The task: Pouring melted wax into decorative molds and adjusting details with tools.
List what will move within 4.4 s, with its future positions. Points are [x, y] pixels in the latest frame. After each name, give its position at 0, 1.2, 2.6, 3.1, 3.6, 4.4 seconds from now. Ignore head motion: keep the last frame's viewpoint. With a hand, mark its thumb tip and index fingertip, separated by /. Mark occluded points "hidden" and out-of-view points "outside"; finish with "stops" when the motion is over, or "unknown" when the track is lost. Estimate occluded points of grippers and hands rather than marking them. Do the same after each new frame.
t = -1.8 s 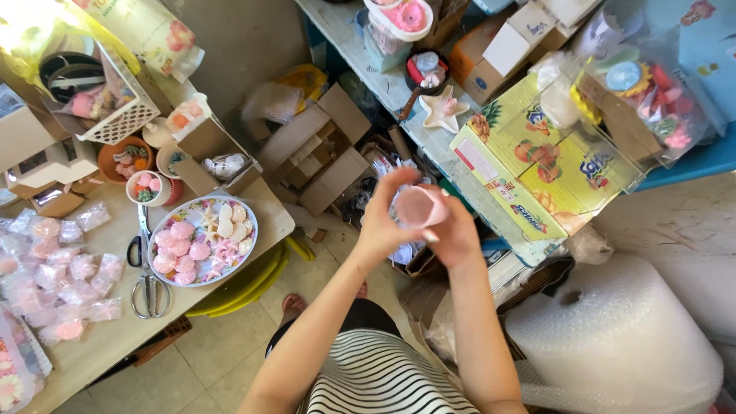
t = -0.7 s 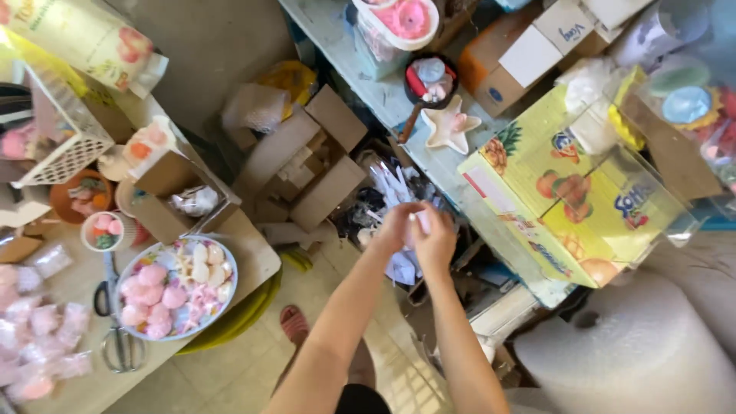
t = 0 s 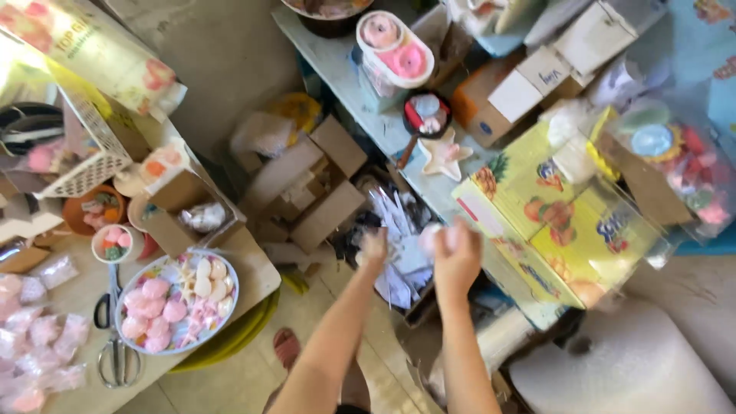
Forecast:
small pale pink pouring cup: [435, 239] [426, 215] [522, 231] [434, 232] [476, 241] [474, 231]
left hand: [386, 221]/[383, 215] [388, 203]/[405, 197] [388, 193]/[403, 195] [385, 207]/[400, 207] [393, 225]/[389, 211] [484, 282]/[484, 252]
right hand: [432, 230]/[445, 216] [419, 215]/[430, 204] [496, 228]/[503, 214] [448, 214]/[453, 200] [497, 215]/[464, 199] [495, 213]/[465, 201]

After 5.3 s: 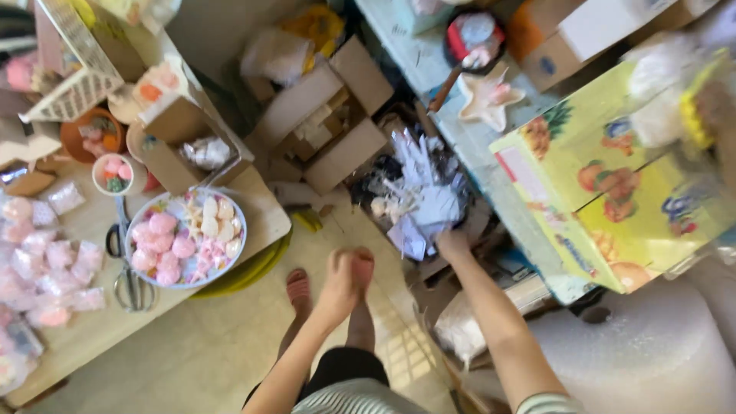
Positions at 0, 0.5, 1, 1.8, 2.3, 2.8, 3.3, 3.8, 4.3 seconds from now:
small pale pink pouring cup: [456, 211] [450, 209] [356, 248] [96, 393] outside outside stops
right hand: [434, 239]/[433, 233] [453, 209]/[461, 205] [375, 228]/[328, 213] [88, 404]/[91, 397] outside outside outside outside outside

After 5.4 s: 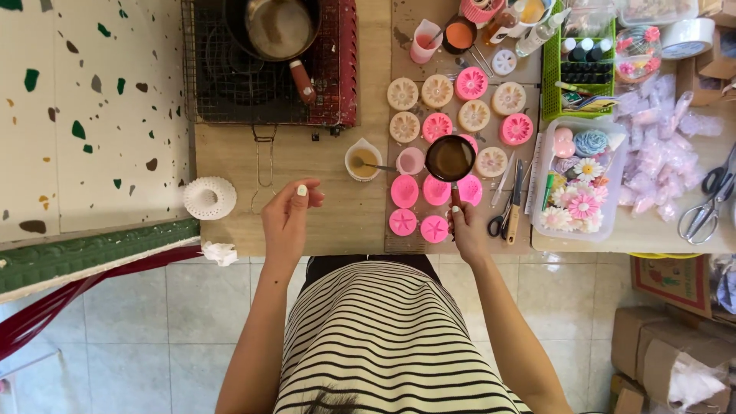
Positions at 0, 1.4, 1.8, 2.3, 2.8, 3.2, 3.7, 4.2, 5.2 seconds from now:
small steel saucepan with wooden handle: [450, 160] [448, 155] [448, 156] [446, 155] [442, 153] [442, 153] [442, 153] [442, 155] [363, 142]
left hand: [303, 186]/[317, 183] [287, 188]/[307, 183] [285, 189]/[305, 183] [284, 190]/[304, 184] [281, 190]/[301, 185] [281, 190]/[301, 185] [281, 189]/[301, 184] [284, 189]/[304, 183] [367, 214]/[375, 205]
right hand: [454, 207]/[449, 206] [454, 204]/[455, 199] [452, 204]/[456, 198] [450, 205]/[454, 199] [447, 203]/[452, 196] [446, 203]/[452, 196] [447, 203]/[452, 195] [447, 203]/[447, 199] [385, 214]/[371, 210]

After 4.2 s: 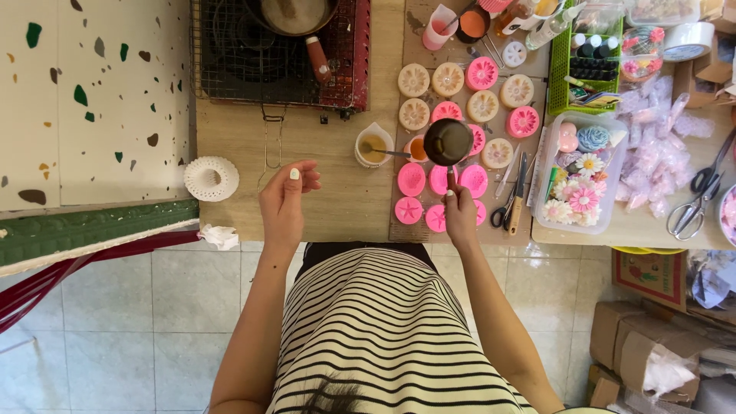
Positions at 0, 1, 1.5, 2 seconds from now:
small steel saucepan with wooden handle: [449, 144] [378, 125] [563, 165] [710, 306]
left hand: [294, 169]/[314, 165] [376, 199]/[384, 191] [460, 255]/[468, 243] [580, 314]/[578, 302]
right hand: [450, 193]/[450, 189] [395, 200]/[380, 195] [554, 243]/[544, 225] [691, 355]/[682, 341]

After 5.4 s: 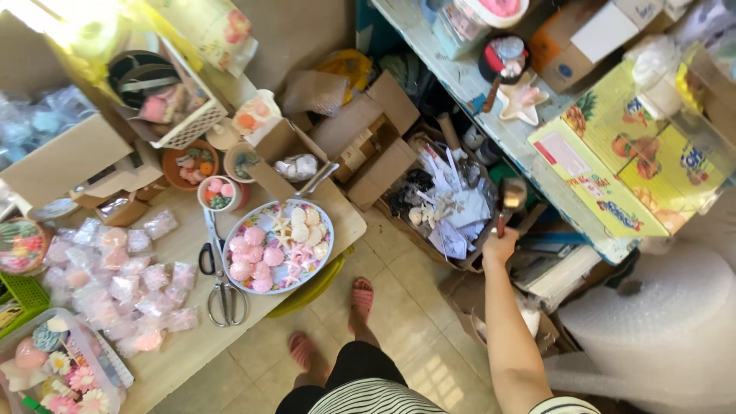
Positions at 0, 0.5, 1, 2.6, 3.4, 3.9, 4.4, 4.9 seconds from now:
small steel saucepan with wooden handle: [512, 195] [457, 166] [113, 300] outside stops
right hand: [493, 231]/[501, 227] [455, 220]/[455, 218] [170, 354]/[169, 343] outside outside outside outside outside

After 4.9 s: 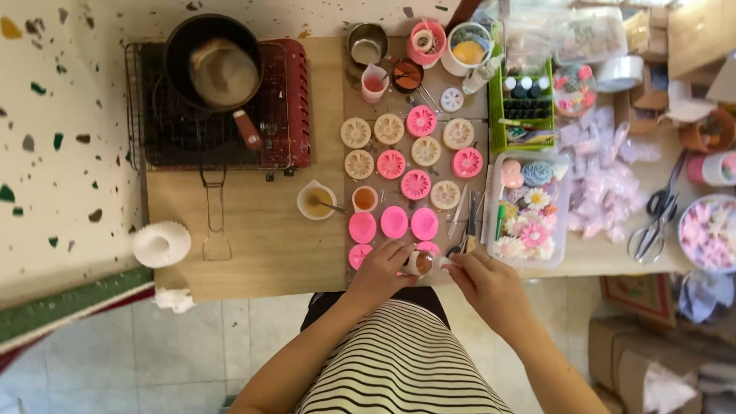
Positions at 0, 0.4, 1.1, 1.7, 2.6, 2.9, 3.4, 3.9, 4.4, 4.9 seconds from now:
small bottle of amber liquid: [419, 263] [371, 254] [304, 255] [288, 235] [345, 188] stops
small white bottle cap: [445, 263] [449, 164] [442, 160] stops
long thin metal spoon: [328, 206] [328, 206] [332, 202] [333, 220] [406, 213] stops
left hand: [414, 281]/[415, 248] [369, 271]/[368, 239] [307, 267]/[295, 242] [295, 246]/[280, 223] [331, 202]/[335, 176] [330, 200]/[337, 175] stops
right hand: [450, 269]/[454, 258] [453, 171]/[456, 163] [335, 217]/[336, 200] [352, 259]/[338, 243] [438, 225]/[428, 220] [437, 222]/[426, 218] stops

